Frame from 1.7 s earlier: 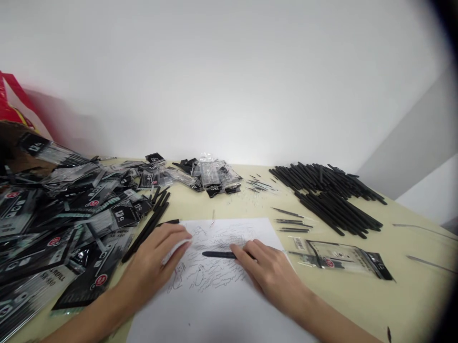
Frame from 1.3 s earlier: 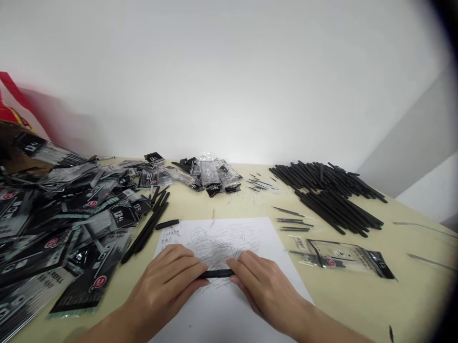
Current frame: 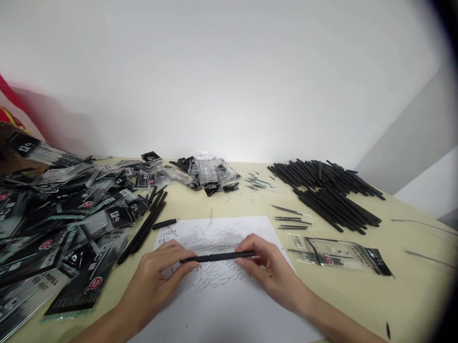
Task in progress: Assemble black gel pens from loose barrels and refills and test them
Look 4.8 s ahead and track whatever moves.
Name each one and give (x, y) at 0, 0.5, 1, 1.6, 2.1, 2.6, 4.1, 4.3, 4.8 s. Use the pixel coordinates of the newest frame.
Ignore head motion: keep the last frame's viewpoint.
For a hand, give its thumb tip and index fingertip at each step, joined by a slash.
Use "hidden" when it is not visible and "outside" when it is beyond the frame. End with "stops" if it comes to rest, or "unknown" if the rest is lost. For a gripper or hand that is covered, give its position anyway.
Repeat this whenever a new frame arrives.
black pen rear barrel: (232, 255) (226, 253) (227, 254) (226, 253) (226, 251) (226, 250) (262, 238) stops
right hand: (237, 258)/(239, 259) (240, 250)/(242, 264) (242, 247)/(245, 267) (241, 248)/(244, 260) (241, 248)/(242, 254) (241, 247)/(240, 254) (301, 224)/(295, 226) (306, 226)/(299, 228) (301, 223)/(298, 229)

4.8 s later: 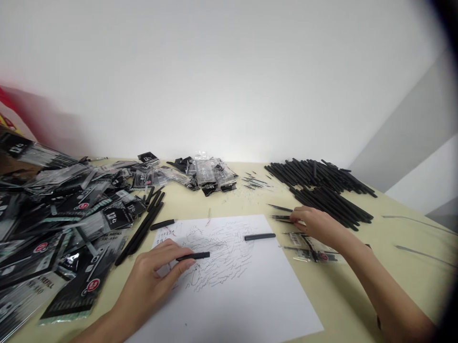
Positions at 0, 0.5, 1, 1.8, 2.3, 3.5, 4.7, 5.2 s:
black pen front grip section: (194, 255) (194, 255) (194, 254) (201, 265) (205, 272) (207, 275) (206, 274) (202, 265)
thin gel ink refill: (289, 221) (256, 224) (231, 249) (225, 262) (225, 272) (226, 278) (226, 277) (227, 266)
left hand: (191, 261)/(196, 259) (191, 260)/(197, 257) (192, 260)/(196, 256) (198, 269)/(204, 266) (203, 276)/(210, 272) (207, 278)/(213, 278) (205, 277)/(211, 277) (201, 269)/(206, 268)
right hand: (298, 222)/(295, 228) (272, 225)/(264, 222) (250, 257)/(241, 255) (242, 265)/(234, 266) (232, 280)/(223, 271) (235, 284)/(219, 272) (236, 277)/(229, 282) (252, 256)/(237, 232)

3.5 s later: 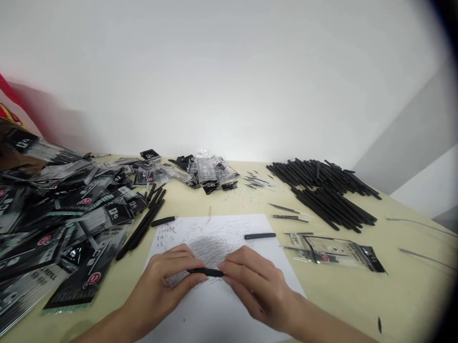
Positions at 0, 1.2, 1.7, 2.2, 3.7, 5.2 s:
black pen front grip section: (205, 272) (204, 270) (201, 262) (192, 240) (196, 254) (189, 246)
black pen rear barrel: (260, 236) (260, 236) (260, 236) (255, 237) (268, 241) (252, 238)
thin gel ink refill: (223, 274) (223, 274) (225, 264) (209, 232) (220, 250) (210, 240)
left hand: (206, 275)/(211, 275) (204, 274)/(209, 274) (200, 266)/(205, 265) (187, 243)/(181, 262) (195, 258)/(196, 264) (187, 250)/(188, 249)
right hand: (233, 282)/(218, 269) (235, 274)/(227, 280) (251, 254)/(236, 230) (270, 239)/(254, 237) (249, 243)/(249, 254) (252, 242)/(243, 238)

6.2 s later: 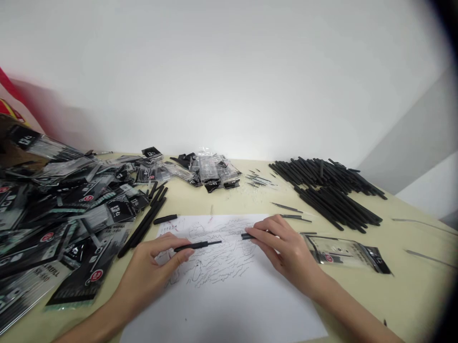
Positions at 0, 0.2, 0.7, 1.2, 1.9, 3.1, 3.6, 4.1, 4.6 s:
black pen front grip section: (192, 246) (195, 251) (200, 259) stops
black pen rear barrel: (250, 236) (252, 241) (229, 257) (227, 259) (231, 262) (235, 264) stops
left hand: (191, 251)/(193, 250) (194, 255)/(197, 252) (199, 263)/(204, 261) stops
right hand: (260, 240)/(246, 231) (257, 244)/(241, 239) (247, 263)/(228, 255) (247, 263)/(227, 255) (239, 269)/(231, 263) (236, 272)/(234, 268) (235, 273)/(234, 267) (235, 267)/(233, 267) (235, 266)/(236, 266)

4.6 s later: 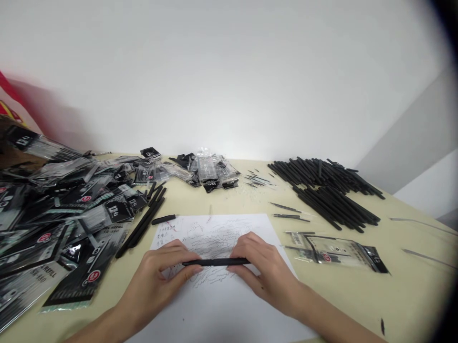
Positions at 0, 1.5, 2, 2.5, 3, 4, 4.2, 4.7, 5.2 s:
black pen front grip section: (200, 262) (199, 263) (200, 262) (198, 263) (201, 268) (202, 265) (201, 272) (205, 268) (202, 278)
black pen rear barrel: (233, 261) (229, 263) (229, 262) (227, 263) (223, 265) (218, 270) (217, 278) (221, 272) (217, 284)
left hand: (199, 264)/(204, 263) (199, 267)/(203, 265) (198, 267)/(203, 265) (199, 266)/(203, 264) (201, 272)/(209, 272) (194, 262)/(203, 264) (188, 267)/(203, 269) (190, 264)/(207, 265) (185, 284)/(204, 275)
right hand: (233, 266)/(233, 266) (233, 266)/(233, 270) (233, 269)/(230, 264) (233, 269)/(228, 264) (232, 268)/(225, 262) (225, 276)/(226, 285) (223, 275)/(230, 304) (226, 285)/(225, 280) (223, 274)/(230, 307)

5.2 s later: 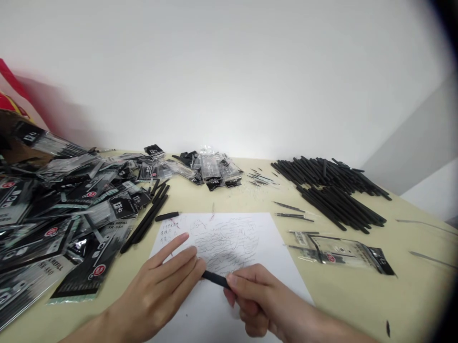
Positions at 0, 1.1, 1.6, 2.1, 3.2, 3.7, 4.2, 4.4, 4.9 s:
black pen front grip section: (206, 274) (234, 274) (235, 272) (238, 270) (242, 269) stops
black pen rear barrel: (221, 281) (268, 256) (265, 253) (267, 246) (270, 246) stops
left hand: (189, 280)/(208, 271) (195, 258)/(207, 246) (199, 260)/(209, 250) (198, 262)/(208, 253) stops
right hand: (227, 271)/(234, 304) (234, 267)/(236, 276) (234, 263)/(239, 276) (237, 257)/(243, 273) (240, 257)/(246, 273) (242, 256)/(247, 272) (242, 256)/(247, 273) (244, 253)/(247, 271) (245, 253)/(250, 271)

